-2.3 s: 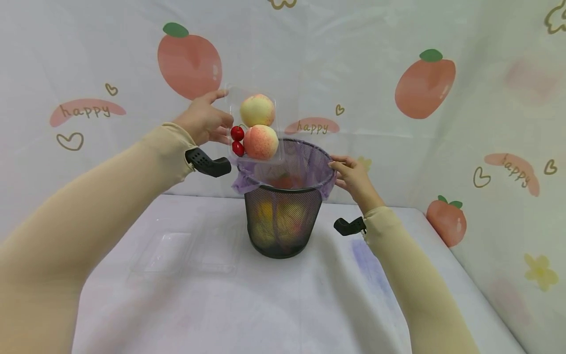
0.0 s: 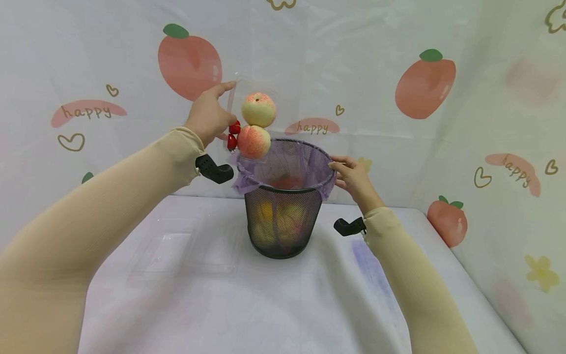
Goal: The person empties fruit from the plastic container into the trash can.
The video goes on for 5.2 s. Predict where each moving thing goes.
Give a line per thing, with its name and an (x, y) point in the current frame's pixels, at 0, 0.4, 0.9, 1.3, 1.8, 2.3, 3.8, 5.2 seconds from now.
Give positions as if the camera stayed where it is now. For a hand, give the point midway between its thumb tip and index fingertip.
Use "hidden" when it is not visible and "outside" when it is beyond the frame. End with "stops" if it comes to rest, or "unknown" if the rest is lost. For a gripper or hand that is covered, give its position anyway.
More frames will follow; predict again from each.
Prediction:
clear plastic container: (257, 120) (256, 117) (258, 116) (260, 114) (263, 116) (264, 117) (269, 117) (270, 117)
yellowish peach: (258, 110) (258, 108) (261, 109) (263, 107) (266, 109) (268, 110) (274, 111) (277, 114)
red cherry: (234, 127) (233, 125) (235, 124) (237, 123) (241, 123) (242, 124) (248, 122) (249, 121)
left hand: (229, 99) (229, 96) (231, 95) (233, 94) (236, 95) (239, 95) (244, 94) (246, 94)

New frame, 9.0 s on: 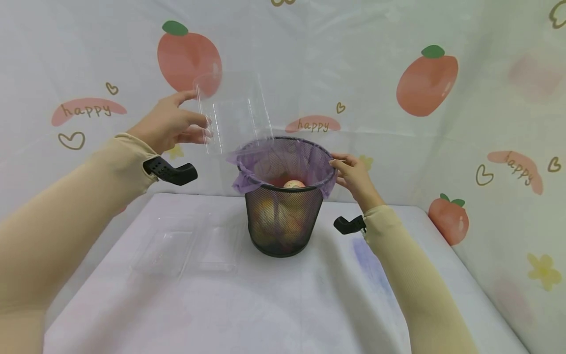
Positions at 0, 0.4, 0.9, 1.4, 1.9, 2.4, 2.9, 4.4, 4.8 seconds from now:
clear plastic container: (234, 114) (223, 124) (206, 147) (193, 178) (204, 235) (227, 275) (238, 312) (258, 315) (257, 313)
left hand: (199, 106) (189, 117) (173, 138) (159, 173) (173, 222) (202, 260) (217, 287) (232, 293) (233, 291)

